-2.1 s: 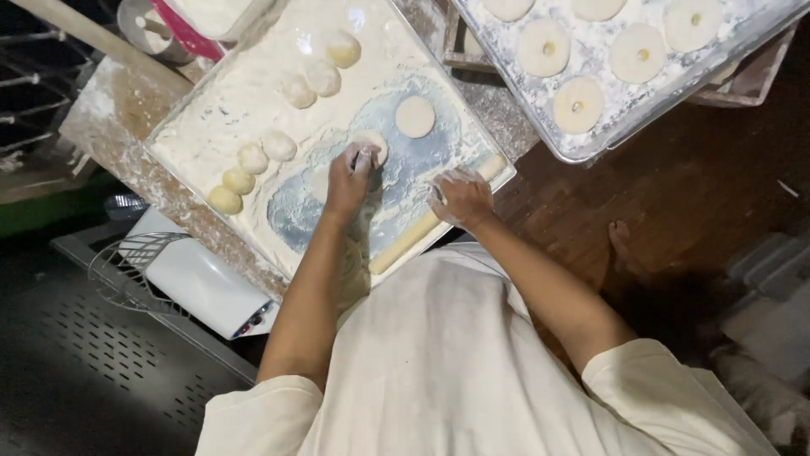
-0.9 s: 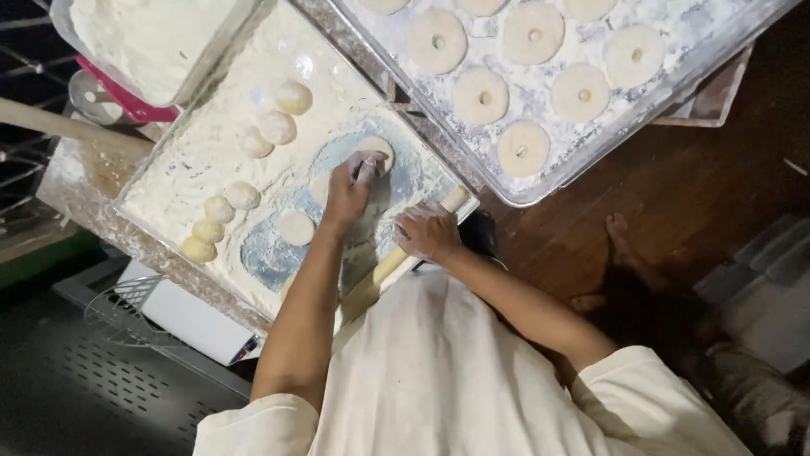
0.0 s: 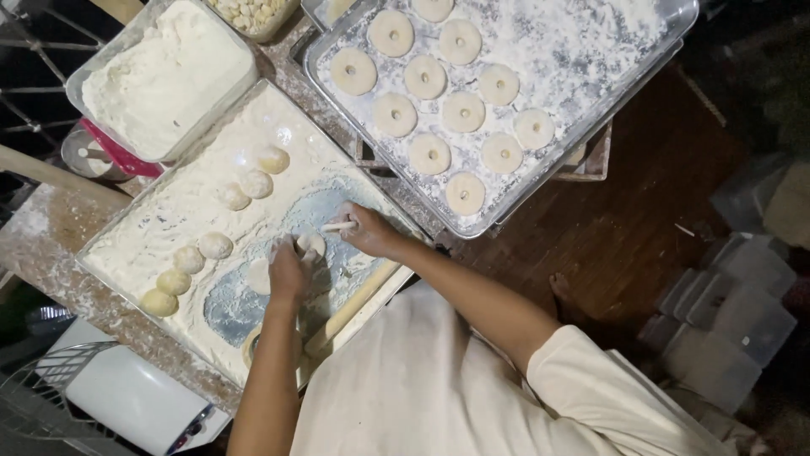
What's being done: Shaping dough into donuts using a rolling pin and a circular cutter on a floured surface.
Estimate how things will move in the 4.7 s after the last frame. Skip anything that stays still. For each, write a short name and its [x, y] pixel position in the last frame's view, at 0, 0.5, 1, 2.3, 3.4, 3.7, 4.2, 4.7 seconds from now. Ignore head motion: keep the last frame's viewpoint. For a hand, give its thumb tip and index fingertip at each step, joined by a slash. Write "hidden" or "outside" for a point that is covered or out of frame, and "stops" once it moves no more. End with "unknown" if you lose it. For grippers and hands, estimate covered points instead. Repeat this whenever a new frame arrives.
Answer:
dough donut: [339, 227] [347, 243] [366, 232] outside stops
dough donut: [310, 246] [309, 257] hidden [319, 240] outside [500, 7] stops
dough donut: [259, 275] [259, 275] [259, 275] [259, 275] [259, 275] [262, 275] [267, 274] [272, 287]
left hand: [315, 254]/[303, 252] [312, 259]/[298, 246] [341, 245]/[341, 238] [315, 243]/[301, 248] [341, 176]/[322, 168] [277, 244]/[263, 235] [262, 287]/[233, 279] [261, 303]/[249, 296]
right hand: [344, 230]/[349, 224] [357, 238]/[335, 228] [361, 201]/[342, 215] outside [503, 10]/outside [497, 20]/outside [348, 235]/[323, 217] [313, 282]/[304, 268]

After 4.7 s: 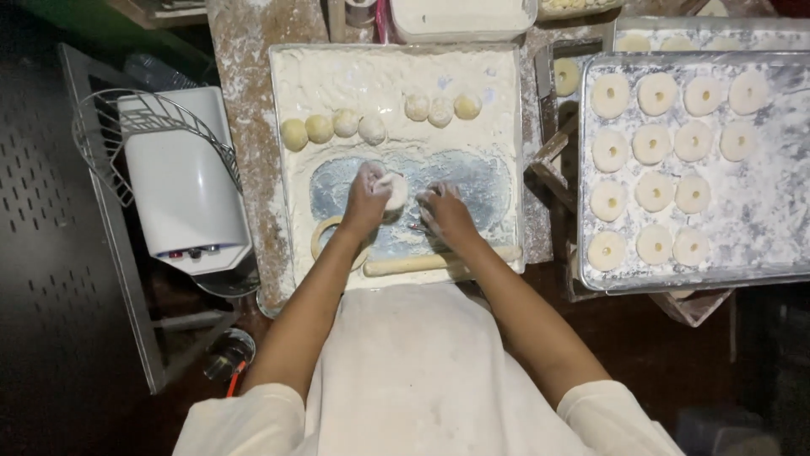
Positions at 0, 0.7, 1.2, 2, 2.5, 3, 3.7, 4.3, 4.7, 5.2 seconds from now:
dough donut: [392, 191] [382, 187] [384, 187] [378, 183] [374, 190] [474, 144] [733, 195] stops
dough ball: [416, 108] [416, 108] [416, 108] [416, 108] [416, 108] [416, 108] [416, 108] [416, 108] [416, 106] [378, 77]
left hand: [394, 195]/[387, 182] [376, 187]/[377, 158] [368, 165]/[373, 138] [365, 170]/[374, 146] [359, 165]/[374, 161] [481, 118]/[474, 96] [533, 211]/[519, 189] [508, 207]/[488, 187] [434, 111]/[414, 94] [383, 89]/[373, 58]
right hand: [421, 214]/[422, 198] [392, 184]/[387, 185] [423, 195]/[421, 193] [453, 95]/[450, 101] outside [585, 66]/[525, 73] [771, 207]/[803, 204] [760, 199]/[793, 167] [502, 156]/[494, 128] [436, 106]/[433, 83]

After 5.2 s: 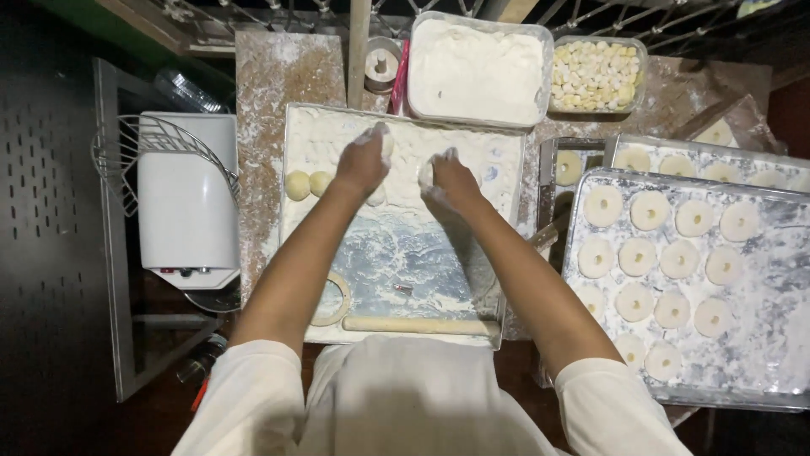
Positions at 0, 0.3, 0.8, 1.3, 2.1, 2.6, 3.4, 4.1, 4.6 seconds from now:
dough ball: [383, 143] [380, 161] [382, 163] [378, 244] [367, 245] [363, 251] [352, 255] [360, 247] [363, 245]
dough ball: [429, 175] [421, 186] [415, 214] [410, 241] [410, 241] [409, 242] [408, 254] stops
dough ball: [466, 178] [466, 178] [466, 178] [466, 179] [401, 191] [452, 250] [448, 261] [447, 258] [447, 252]
left hand: [384, 161]/[379, 130] [388, 172]/[386, 152] [383, 173]/[388, 150] [384, 271]/[386, 250] [370, 262]/[376, 241] [406, 272]/[422, 249] [346, 275]/[355, 251] [350, 275]/[363, 250] [357, 273]/[370, 250]
right hand: [431, 187]/[432, 164] [412, 193]/[421, 178] [389, 211]/[393, 193] [463, 190]/[489, 174] [388, 208]/[389, 187] [439, 275]/[439, 251] [440, 276]/[446, 262] [439, 274]/[447, 255] [441, 282]/[454, 245]

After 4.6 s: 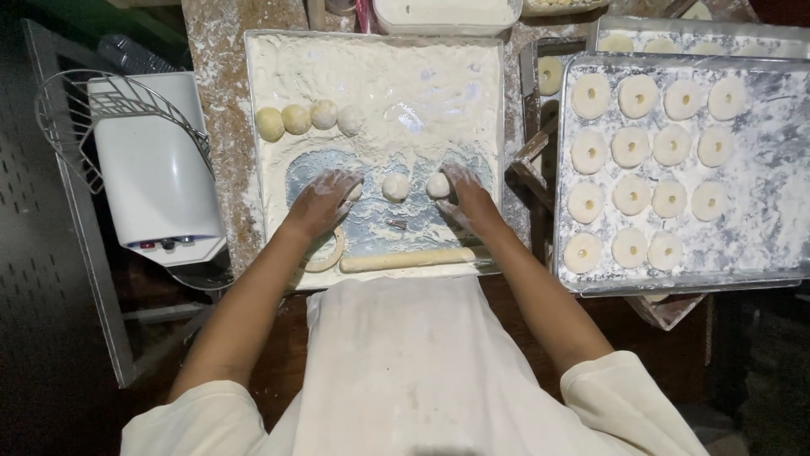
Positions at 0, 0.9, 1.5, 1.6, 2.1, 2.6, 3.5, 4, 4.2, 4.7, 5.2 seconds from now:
wooden rolling pin: [415, 257] [401, 194] [397, 185] [397, 183] [398, 185] [403, 182] [405, 184] [405, 180] [405, 177] [401, 198] [404, 196]
left hand: [348, 204]/[359, 178] [356, 211]/[352, 189] [369, 191]/[359, 159] [368, 186]/[358, 153] [381, 199]/[359, 151] [400, 214]/[365, 160] [401, 222]/[372, 169] [393, 215]/[368, 160] [396, 200]/[368, 151] [397, 202]/[371, 156] [397, 208]/[376, 155]
right hand: [436, 206]/[444, 167] [451, 203]/[459, 183] [422, 194]/[443, 161] [421, 193]/[442, 159] [416, 199]/[443, 162] [415, 208]/[448, 164] [415, 212]/[451, 172] [416, 216]/[448, 172] [417, 192]/[444, 164] [413, 191]/[440, 157] [412, 207]/[437, 169]

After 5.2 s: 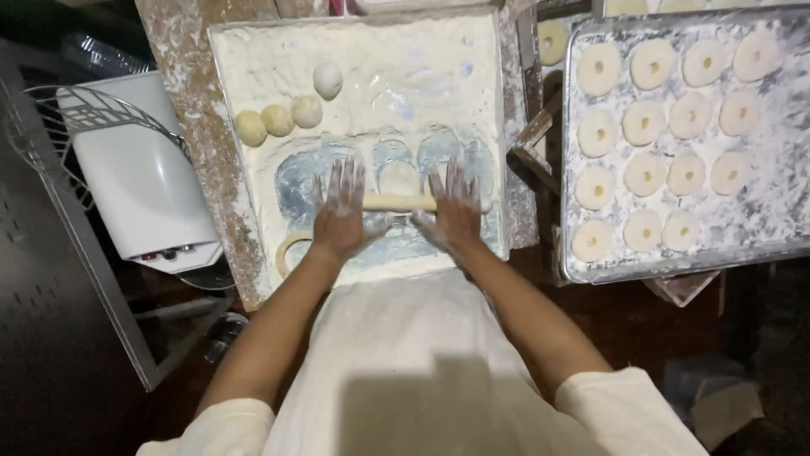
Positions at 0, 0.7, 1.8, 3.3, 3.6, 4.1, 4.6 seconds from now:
wooden rolling pin: [400, 203] [402, 188] [386, 241] [411, 248] [411, 250] [403, 238] [394, 208]
dough ball: [399, 180] [399, 180] [399, 180] [399, 202] stops
left hand: [394, 220]/[365, 166] [400, 181]/[365, 131] [378, 258]/[360, 213] [383, 221]/[394, 204] [372, 252]/[372, 231] [356, 256]/[361, 236] [361, 243]/[343, 205]
right hand: [410, 215]/[432, 171] [408, 170]/[435, 119] [418, 215]/[418, 187] [453, 201]/[458, 184] [457, 198]/[458, 181] [455, 201]/[458, 179] [431, 230]/[453, 192]

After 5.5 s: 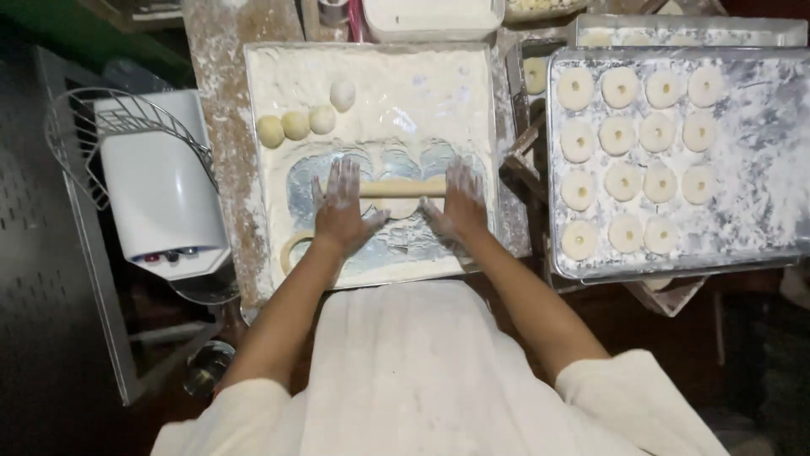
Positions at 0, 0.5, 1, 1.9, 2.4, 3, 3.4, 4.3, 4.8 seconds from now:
wooden rolling pin: [399, 187] [397, 218] [399, 249] [401, 249] [403, 247] [401, 251] [403, 252] [404, 246] [401, 254]
circular ring cutter: [309, 256] [309, 256] [304, 257] [347, 198] [343, 189] [333, 195] [326, 183] [331, 171] [322, 179]
dough ball: [349, 194] [349, 194] [349, 194] [355, 199] [352, 190] [337, 193] [330, 179] [336, 169] [317, 176]
left hand: [390, 213]/[356, 164] [376, 280]/[360, 226] [325, 286]/[296, 230] [366, 222]/[341, 172] [365, 206]/[334, 159] [359, 215]/[320, 168] [352, 202]/[306, 159] [361, 195]/[313, 156] [351, 199]/[298, 158]
right hand: [420, 205]/[449, 166] [428, 251]/[453, 214] [440, 245]/[451, 240] [447, 244]/[456, 232] [447, 241]/[458, 229] [447, 239]/[458, 225] [444, 243]/[456, 228] [445, 238]/[456, 224] [444, 244]/[459, 238]

